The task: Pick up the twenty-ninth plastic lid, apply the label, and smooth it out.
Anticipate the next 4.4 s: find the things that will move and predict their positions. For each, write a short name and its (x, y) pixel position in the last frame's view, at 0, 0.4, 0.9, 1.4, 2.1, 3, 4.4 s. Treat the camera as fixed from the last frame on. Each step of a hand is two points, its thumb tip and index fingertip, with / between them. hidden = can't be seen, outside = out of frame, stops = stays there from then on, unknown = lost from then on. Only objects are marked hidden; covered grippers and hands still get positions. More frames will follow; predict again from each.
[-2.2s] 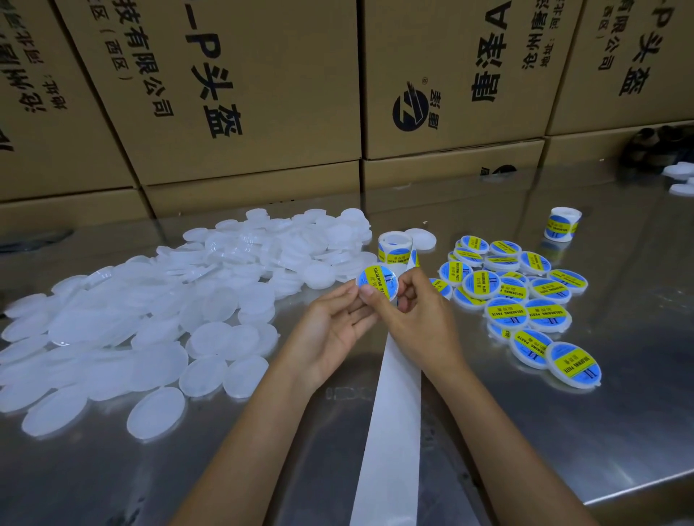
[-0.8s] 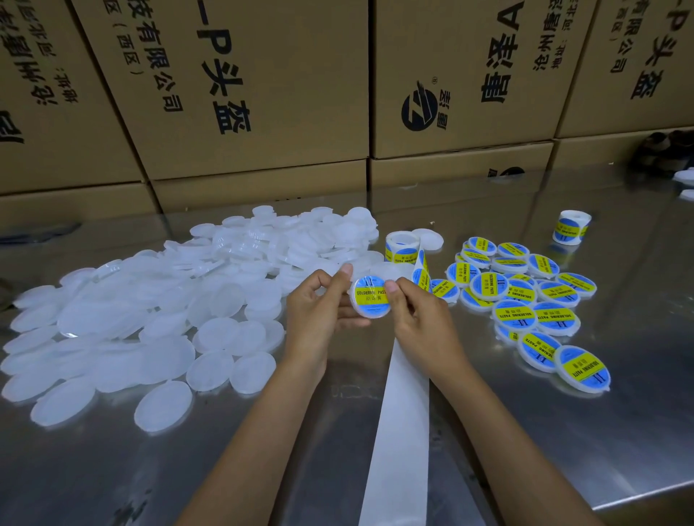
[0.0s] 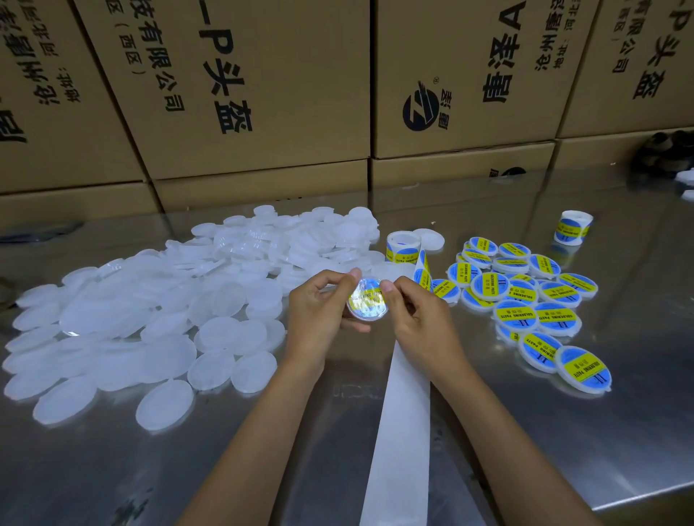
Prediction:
white plastic lid with blue-yellow label: (368, 298) (372, 296) (375, 291) (386, 286) (377, 285) (386, 284) (472, 279)
left hand: (358, 270)/(361, 282) (378, 286)/(361, 284) (359, 272)/(357, 284) (396, 309)/(381, 270) (367, 278)/(371, 264) (367, 276)/(374, 259) (429, 233)/(428, 223)
right hand: (384, 284)/(402, 312) (390, 275)/(403, 307) (394, 278)/(408, 313) (406, 273)/(410, 308) (386, 282)/(393, 317) (386, 283)/(406, 314) (437, 266)/(430, 271)

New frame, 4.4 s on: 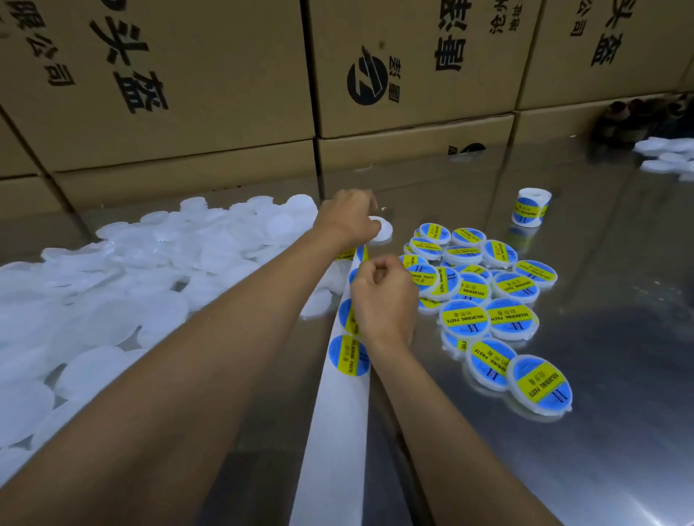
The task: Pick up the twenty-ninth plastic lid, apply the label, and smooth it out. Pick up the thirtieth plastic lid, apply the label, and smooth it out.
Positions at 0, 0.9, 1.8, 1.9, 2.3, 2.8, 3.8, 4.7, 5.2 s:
white plastic lid: (375, 228) (356, 191) (308, 286) (309, 287) (305, 290) (316, 295) (312, 292) stops
round blue-yellow label: (349, 355) (349, 355) (326, 359) (324, 359) (329, 350) (324, 346) (313, 292) (315, 295) (310, 291)
white label backing strip: (342, 407) (342, 407) (318, 433) (317, 438) (324, 434) (318, 441) (331, 441) stops
left hand: (369, 222)/(370, 211) (343, 181)/(354, 187) (295, 293)/(311, 281) (294, 294)/(310, 281) (290, 292)/(306, 283) (296, 296)/(316, 289) (293, 298)/(314, 285) (293, 298)/(315, 289) (286, 297)/(308, 289)
right hand: (373, 263)/(366, 270) (375, 262)/(366, 269) (316, 366)/(321, 331) (314, 364)/(317, 337) (320, 356)/(327, 336) (321, 345)/(321, 333) (303, 296)/(317, 279) (301, 297)/(318, 284) (284, 296)/(328, 291)

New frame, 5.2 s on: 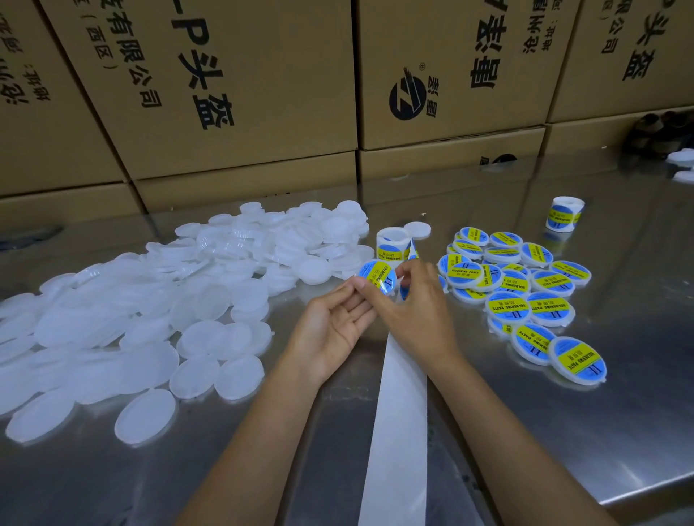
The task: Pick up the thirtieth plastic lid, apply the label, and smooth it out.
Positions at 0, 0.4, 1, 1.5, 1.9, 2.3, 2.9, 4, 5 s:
white plastic lid: (377, 279) (379, 278) (358, 285) (367, 289) (356, 291) (371, 283) (359, 287) (363, 290) (447, 282)
round blue-yellow label: (377, 279) (379, 278) (358, 285) (367, 289) (357, 291) (371, 283) (359, 287) (363, 291) (446, 282)
left hand: (358, 284)/(374, 277) (367, 286)/(383, 277) (354, 274)/(344, 274) (374, 292)/(363, 265) (351, 273)/(352, 272) (359, 279)/(361, 262) (359, 274)/(345, 275) (351, 276)/(356, 275) (374, 306)/(374, 291)
right hand: (359, 281)/(391, 280) (383, 269)/(406, 300) (359, 285)/(385, 308) (389, 277)/(398, 301) (352, 294)/(382, 317) (384, 279)/(399, 308) (359, 285)/(393, 314) (369, 285)/(398, 314) (451, 280)/(436, 279)

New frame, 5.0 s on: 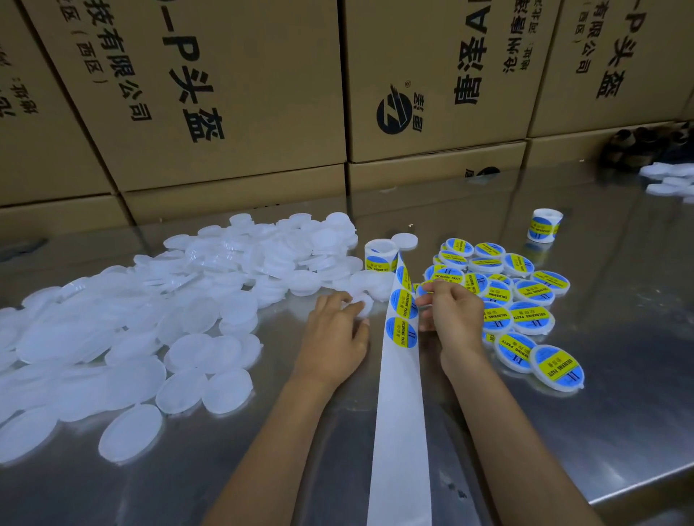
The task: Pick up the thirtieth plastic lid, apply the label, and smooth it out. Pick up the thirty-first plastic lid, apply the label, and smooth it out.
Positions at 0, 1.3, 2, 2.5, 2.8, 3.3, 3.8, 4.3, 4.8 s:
white plastic lid: (357, 305) (351, 292) (349, 297) (354, 295) (367, 298) (373, 299) (374, 297) (372, 299) (370, 285)
round blue-yellow label: (401, 332) (367, 346) (368, 340) (384, 295) (379, 299) (376, 300) (375, 297) (372, 299) (370, 285)
white label backing strip: (400, 401) (354, 403) (370, 404) (395, 402) stops
left hand: (362, 317)/(362, 302) (342, 299)/(354, 284) (339, 300)/(351, 284) (343, 296)/(356, 283) (353, 291)/(374, 285) (358, 295)/(377, 284) (357, 293)/(376, 284) (356, 296)/(374, 288) (351, 287)/(373, 276)
right hand: (437, 291)/(422, 290) (360, 344)/(367, 314) (367, 332)/(368, 327) (377, 298)/(389, 284) (370, 300)/(386, 287) (369, 301)/(383, 288) (367, 299)/(386, 281) (379, 296)/(387, 288) (360, 291)/(382, 315)

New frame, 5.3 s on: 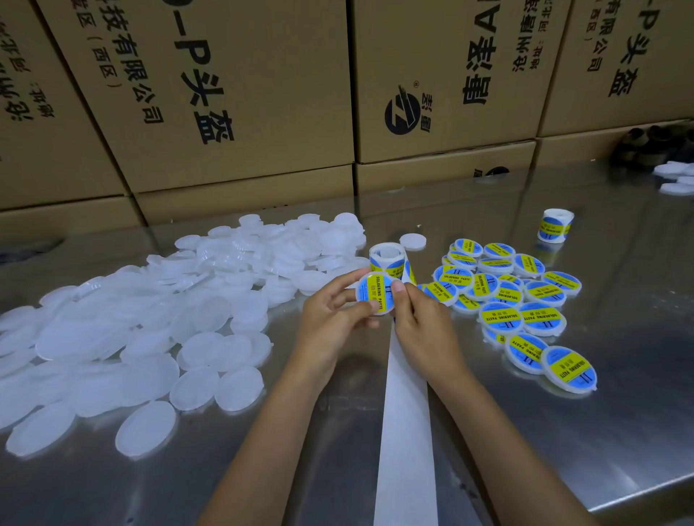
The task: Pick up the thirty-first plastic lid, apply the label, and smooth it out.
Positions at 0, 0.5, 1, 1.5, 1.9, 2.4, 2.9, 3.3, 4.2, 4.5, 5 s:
white plastic lid: (376, 293) (369, 294) (372, 289) (370, 292) (372, 296) (370, 302) (358, 294) (364, 296) (476, 285) (478, 296) (478, 296)
round blue-yellow label: (376, 293) (369, 294) (372, 289) (370, 292) (372, 296) (370, 302) (358, 294) (364, 296) (476, 285) (478, 295) (478, 295)
white label backing strip: (407, 401) (407, 401) (407, 401) (407, 401) (407, 401) (407, 401) (407, 401) (407, 401) (407, 401) (407, 401) (386, 398)
left hand: (377, 301)/(370, 270) (353, 279)/(359, 282) (364, 291)/(360, 270) (356, 285)/(351, 279) (361, 286)/(362, 275) (364, 287)/(361, 284) (361, 287)/(342, 281) (351, 281)/(349, 288) (383, 317)/(384, 282) (365, 318)/(368, 279) (339, 288)/(337, 288)
right hand: (397, 282)/(397, 313) (382, 290)/(398, 322) (389, 283)/(401, 314) (391, 290)/(391, 317) (370, 292)/(402, 321) (388, 291)/(381, 311) (361, 308)/(383, 326) (359, 302)/(393, 329) (455, 280)/(433, 291) (418, 297)/(412, 292) (384, 332)/(391, 301)

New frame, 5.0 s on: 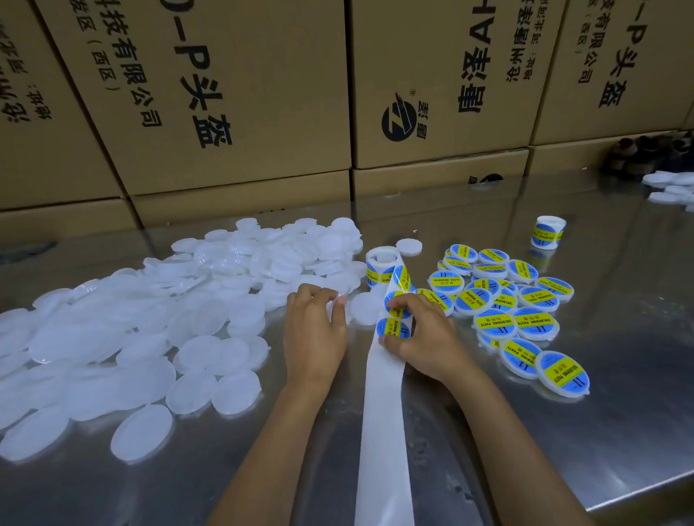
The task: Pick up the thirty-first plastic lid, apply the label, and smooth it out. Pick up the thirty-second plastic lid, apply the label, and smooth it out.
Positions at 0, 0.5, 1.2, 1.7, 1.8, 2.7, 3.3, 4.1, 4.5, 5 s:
white plastic lid: (337, 310) (362, 292) (366, 297) (366, 299) (367, 300) (381, 305) (387, 307) (382, 290) (379, 294) (372, 295)
round blue-yellow label: (393, 331) (375, 340) (377, 350) (380, 342) (378, 340) (390, 305) (392, 308) (382, 290) (379, 294) (372, 295)
white label backing strip: (383, 401) (350, 402) (359, 403) (377, 405) (376, 405) (401, 404) stops
left hand: (336, 292)/(334, 292) (342, 279)/(351, 287) (349, 290)/(361, 296) (349, 293)/(360, 296) (349, 295)/(359, 298) (366, 304)/(388, 291) (369, 307)/(391, 290) (364, 301)/(380, 282) (381, 308)/(371, 275) (363, 289)/(361, 289)
right hand: (381, 336)/(388, 306) (366, 330)/(377, 323) (369, 349)/(383, 325) (373, 341)/(382, 329) (377, 334)/(381, 328) (381, 309)/(394, 297) (382, 309)/(396, 297) (379, 294)/(403, 318) (399, 291)/(404, 314) (364, 306)/(387, 316)

